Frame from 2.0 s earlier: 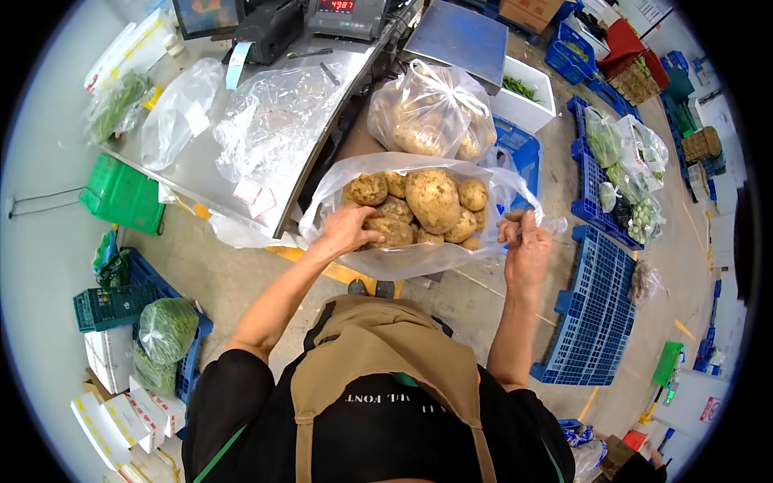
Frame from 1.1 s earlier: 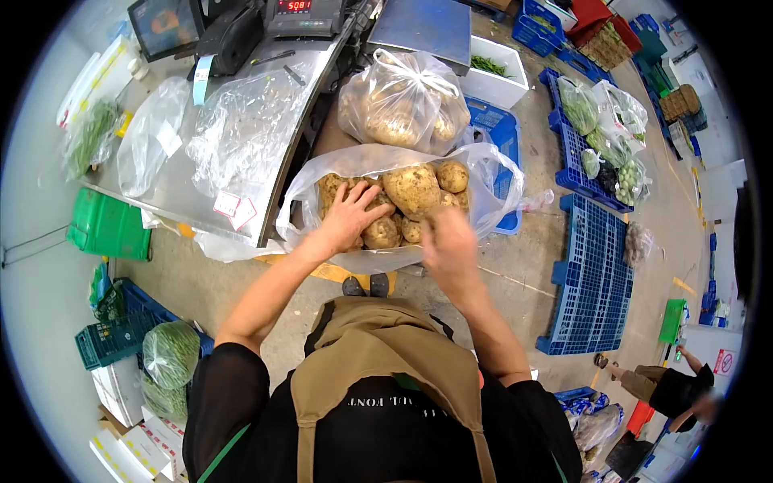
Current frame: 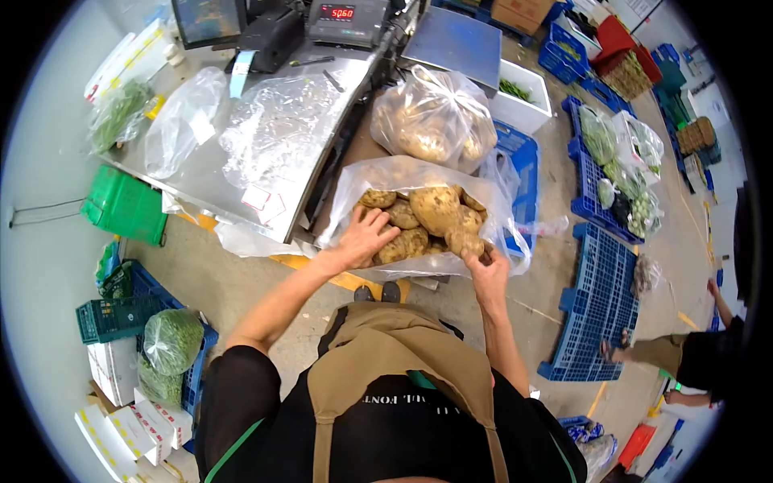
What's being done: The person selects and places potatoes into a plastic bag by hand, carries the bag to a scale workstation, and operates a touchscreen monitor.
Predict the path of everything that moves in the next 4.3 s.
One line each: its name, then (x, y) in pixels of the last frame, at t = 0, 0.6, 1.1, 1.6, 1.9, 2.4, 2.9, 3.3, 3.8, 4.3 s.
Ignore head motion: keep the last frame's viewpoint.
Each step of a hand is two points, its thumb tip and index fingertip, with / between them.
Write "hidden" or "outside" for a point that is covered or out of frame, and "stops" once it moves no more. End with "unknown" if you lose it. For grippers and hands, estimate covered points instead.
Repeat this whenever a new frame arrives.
open plastic bag of potatoes: (420, 217) (421, 217) (424, 217) (418, 225) (417, 224) (409, 211) (425, 202) stops
large oblong potato: (464, 242) (469, 233) (475, 244) (483, 264) (489, 287) (497, 326) (497, 326) (483, 334) (463, 319) (516, 339)
left hand: (372, 257)/(398, 228) (405, 270)/(422, 224) (415, 256)/(418, 228) (402, 273)/(420, 252) (403, 269)/(416, 245) (402, 276)/(410, 265) (402, 354)/(409, 350) (360, 313)/(356, 309) (383, 308)/(379, 301) (370, 302)/(349, 287)
right hand: (467, 252)/(471, 242) (473, 249)/(479, 233) (488, 264)/(481, 235) (490, 280)/(491, 263) (432, 262)/(450, 242) (425, 296)/(450, 288) (428, 333)/(429, 343) (452, 358)/(461, 368) (432, 331)/(437, 337) (471, 332)/(478, 325)

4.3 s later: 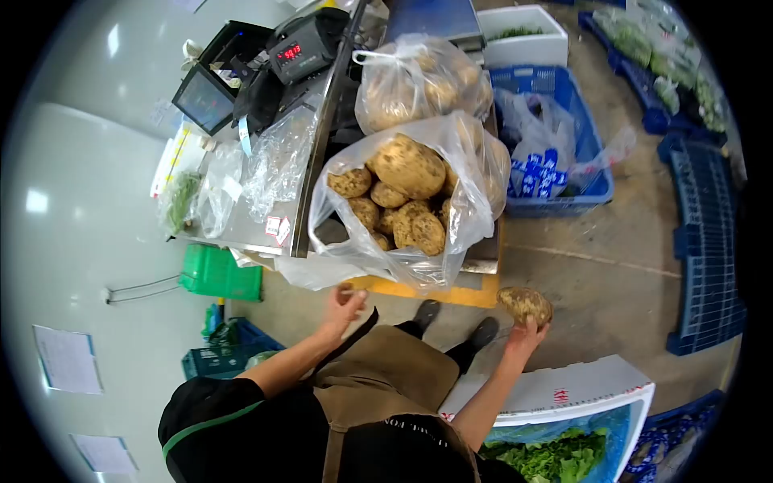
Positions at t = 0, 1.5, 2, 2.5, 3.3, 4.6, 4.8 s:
open plastic bag of potatoes: (408, 199) (326, 180) (321, 177) (396, 182) (270, 183) (404, 188) (407, 187)
large oblong potato: (525, 304) (341, 142) (341, 142) hidden hidden hidden hidden
round potato: hidden hidden hidden hidden (252, 208) (282, 162) (282, 162)
left hand: (364, 294)/(352, 284) (238, 186)/(262, 172) (251, 224)/(255, 217) (272, 248)/(276, 242) (248, 242)/(253, 236) (229, 212)/(233, 211) (239, 206)/(243, 204)
right hand: (528, 314)/(545, 303) (500, 277)/(485, 294) (349, 213)/(352, 193) (411, 238)/(427, 220) (234, 224)/(244, 186) (445, 212)/(451, 205) (447, 210)/(453, 203)

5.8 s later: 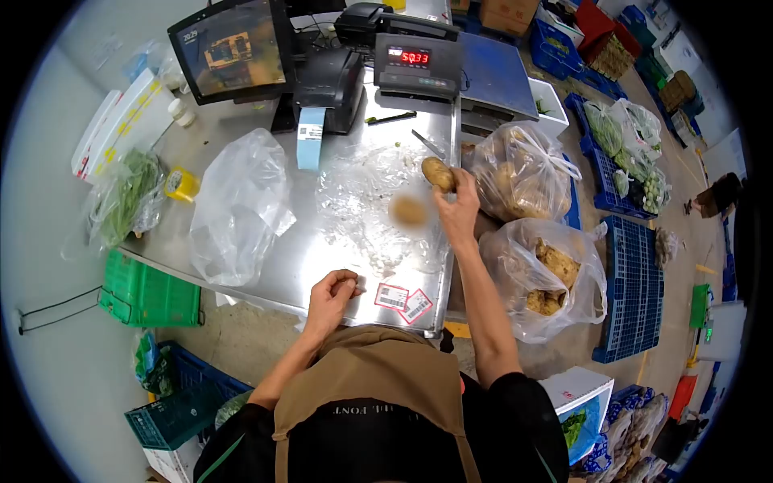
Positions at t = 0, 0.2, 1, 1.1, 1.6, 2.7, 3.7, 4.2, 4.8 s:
small oval potato: (437, 174) (418, 180) (412, 185) stops
left hand: (353, 282)/(356, 277) (298, 275)/(303, 270) (155, 232)/(152, 227) (157, 227)/(155, 223) (193, 157)/(196, 151) stops
right hand: (439, 184)/(452, 169) (417, 192)/(424, 176) (162, 196)/(168, 194) (172, 151)/(175, 134) (234, 40)/(233, 25) (210, 111)/(207, 100) (223, 59)/(222, 46) (225, 67)/(223, 54) (229, 46)/(228, 32)

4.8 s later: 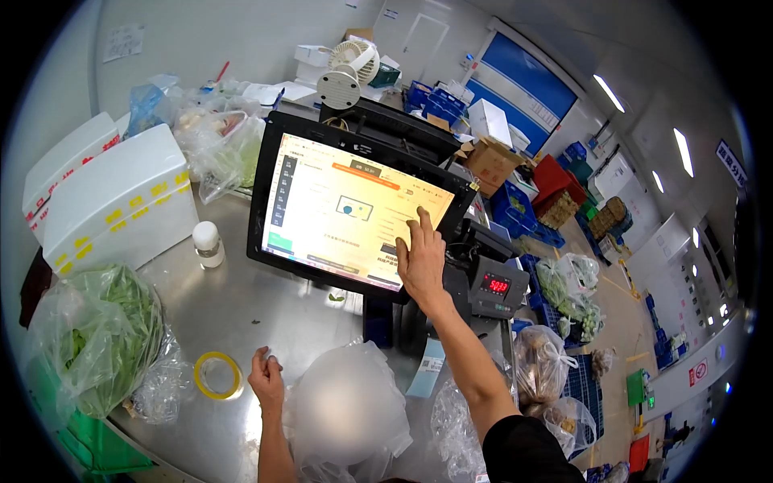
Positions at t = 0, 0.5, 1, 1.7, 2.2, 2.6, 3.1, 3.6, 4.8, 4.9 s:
left hand: (271, 358)/(267, 349) (271, 359)/(267, 350) (270, 354)/(264, 346) (271, 354)/(265, 346) (271, 355)/(265, 347) (273, 355)/(267, 347) (272, 356)/(267, 349) (272, 356)/(269, 350) (277, 350)/(276, 348) (291, 343)/(290, 340)
right hand: (400, 243)/(410, 223) (367, 291)/(372, 268) (360, 289)/(366, 267) (364, 271)/(373, 249) (335, 325)/(337, 303) (335, 355)/(337, 338) (347, 377)/(349, 359) (361, 391)/(362, 376) (434, 427)/(441, 428) (441, 430)/(449, 433)

